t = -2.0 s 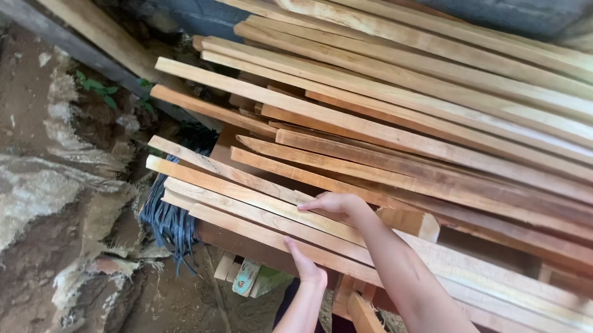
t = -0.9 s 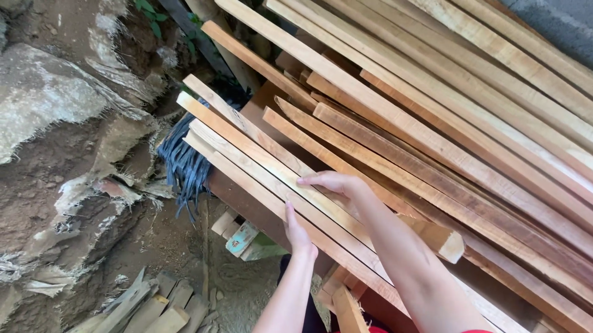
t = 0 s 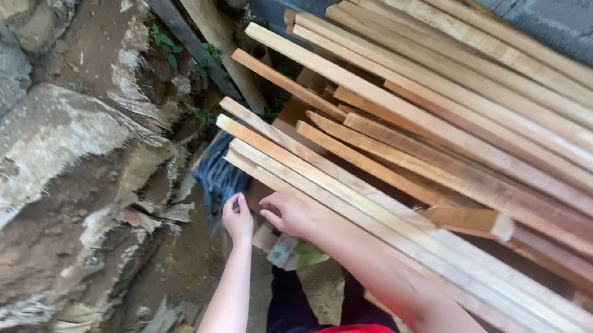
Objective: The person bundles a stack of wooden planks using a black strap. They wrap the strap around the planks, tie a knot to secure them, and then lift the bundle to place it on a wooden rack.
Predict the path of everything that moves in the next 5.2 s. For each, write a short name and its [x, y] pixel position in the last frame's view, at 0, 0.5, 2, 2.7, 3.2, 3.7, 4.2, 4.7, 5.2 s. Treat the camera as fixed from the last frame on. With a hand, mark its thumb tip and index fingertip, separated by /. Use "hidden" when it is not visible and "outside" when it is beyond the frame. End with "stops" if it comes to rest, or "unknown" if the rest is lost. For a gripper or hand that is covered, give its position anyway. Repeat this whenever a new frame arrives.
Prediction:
bundle of light wooden planks: [394, 239] [394, 239] [390, 232] [382, 234] [385, 237] [384, 238] [382, 239] [384, 232] [383, 233]
black strap: hidden [238, 179] [370, 175] [353, 178] [370, 187] [379, 212] [372, 207] [386, 212] [394, 210]
left hand: [241, 196]/[240, 195] [235, 185]/[233, 185] [326, 227]/[338, 215] [319, 229]/[332, 220] [311, 228]/[327, 218] [318, 222]/[334, 211] [304, 214]/[324, 208] [304, 210]/[323, 206] [312, 214]/[324, 210]
right hand: [263, 214]/[263, 205] [234, 183]/[242, 176] [369, 179]/[373, 191] [359, 176]/[355, 185] [366, 185]/[362, 190] [369, 194]/[360, 194] [364, 190]/[373, 194] [385, 186]/[378, 200] [380, 180]/[374, 192]

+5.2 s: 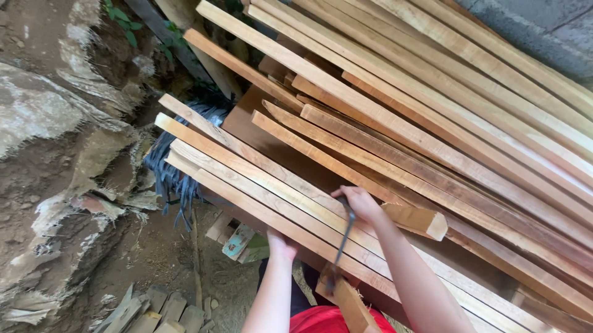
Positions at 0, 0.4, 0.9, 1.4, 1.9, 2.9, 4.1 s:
bundle of light wooden planks: [341, 236] [352, 244] stops
black strap: [350, 215] [352, 223] [344, 194] [346, 206] [350, 210] [349, 201] [341, 211]
left hand: [270, 217]/[284, 212] [270, 231]/[278, 225] [313, 259]/[312, 256] [323, 273]/[321, 274] [350, 260]/[349, 247] [373, 225]/[366, 221] [346, 208]/[338, 216]
right hand: [338, 185]/[333, 196] [353, 223]/[347, 207] [353, 197]/[347, 198] [356, 202]/[355, 208] [354, 211]/[348, 219] [349, 208]/[344, 201] [353, 205]/[356, 203]

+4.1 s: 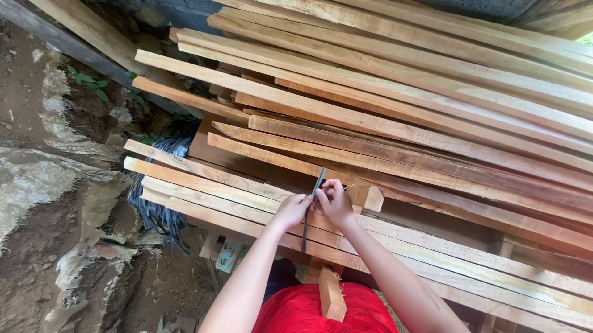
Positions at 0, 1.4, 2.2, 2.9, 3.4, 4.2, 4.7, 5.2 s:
black strap: [309, 202] [311, 200] [311, 205] [310, 209] [313, 200] [313, 218] [312, 216] [311, 231]
left hand: [312, 198]/[309, 207] [314, 198]/[308, 203] [313, 181]/[320, 189] [308, 213]/[308, 226] [308, 205]/[305, 210] [310, 215]/[305, 223] [308, 215]/[303, 219] [309, 199]/[302, 210]
right hand: [317, 193]/[322, 190] [315, 189]/[312, 191] [316, 185]/[316, 193] [316, 185]/[313, 195] [317, 177]/[312, 184] [309, 193]/[312, 198] [315, 191]/[316, 194] [315, 196]/[317, 199]

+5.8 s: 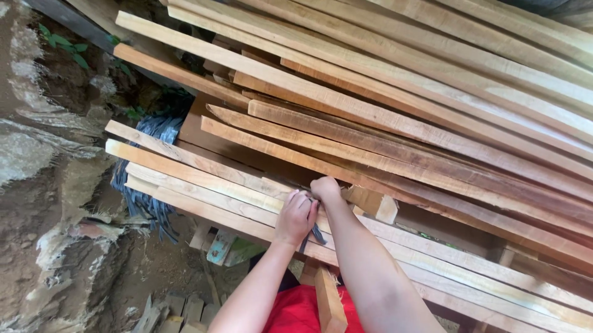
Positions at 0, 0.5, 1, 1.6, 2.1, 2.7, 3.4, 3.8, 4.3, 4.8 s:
black strap: [315, 222] [314, 220] [319, 214] [319, 213] [318, 210] [316, 211] [319, 215] [321, 210] [321, 220] [328, 208]
left hand: [316, 204]/[312, 206] [316, 206]/[315, 208] [322, 216]/[319, 215] [321, 217]/[316, 223] [318, 216]/[314, 222] [318, 195]/[321, 203] [321, 218]/[316, 228] [306, 220]/[313, 223] [316, 261]/[316, 274] [281, 223]/[283, 234]
right hand: [317, 192]/[318, 193] [320, 183]/[324, 192] [325, 185]/[320, 192] [318, 186]/[315, 192] [323, 174]/[321, 179] [314, 190]/[314, 193] [314, 187]/[313, 193] [318, 184]/[316, 189] stops

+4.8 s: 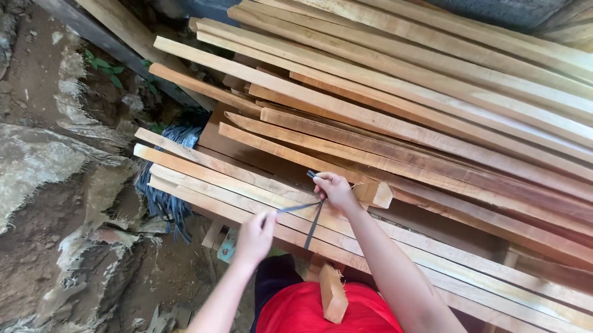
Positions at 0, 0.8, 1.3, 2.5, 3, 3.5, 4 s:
black strap: [320, 203] [320, 192] [319, 191] [322, 197] [323, 197] [320, 205] [315, 199]
left hand: [273, 213]/[275, 225] [312, 197]/[311, 195] [320, 195]/[316, 192] [322, 192]/[318, 191] [322, 193]/[321, 193] [310, 191]/[308, 187] [313, 184]/[306, 184]
right hand: [316, 180]/[313, 186] [318, 187]/[316, 193] [318, 186]/[316, 192] [325, 196]/[329, 191] [328, 198]/[335, 201] [325, 220]/[334, 224] [313, 183]/[314, 182]

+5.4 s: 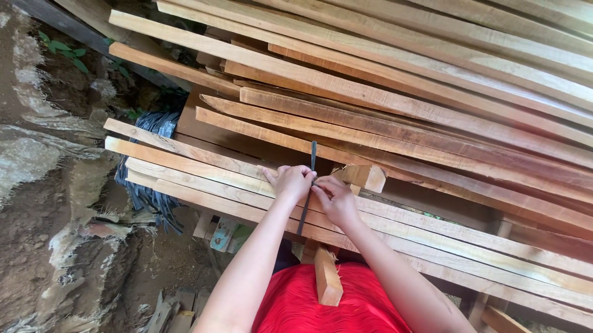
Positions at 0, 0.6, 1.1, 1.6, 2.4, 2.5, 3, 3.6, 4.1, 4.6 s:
bundle of light wooden planks: [327, 215] [327, 215] [327, 215] [327, 215] [327, 215] [327, 215] [327, 215] [329, 212] [331, 209] [338, 209]
black strap: [310, 185] [309, 190] [312, 186] [315, 187] [313, 182] [312, 187] [306, 183] [305, 196] stops
left hand: [314, 174]/[313, 178] [310, 172]/[313, 178] [312, 175]/[312, 174] [318, 178]/[315, 178] [310, 178]/[309, 179] [310, 179]/[309, 181] [273, 197]/[234, 192] [285, 205]/[287, 204] [278, 209]/[285, 204] [246, 205]/[258, 196]
right hand: [314, 191]/[317, 187] [315, 195]/[315, 194] [315, 165]/[320, 163] [319, 150]/[316, 157] [314, 145]/[308, 154] [314, 145]/[309, 154] [300, 168]/[309, 166] [284, 186]/[298, 185] [277, 186]/[293, 173] [261, 185]/[282, 166]

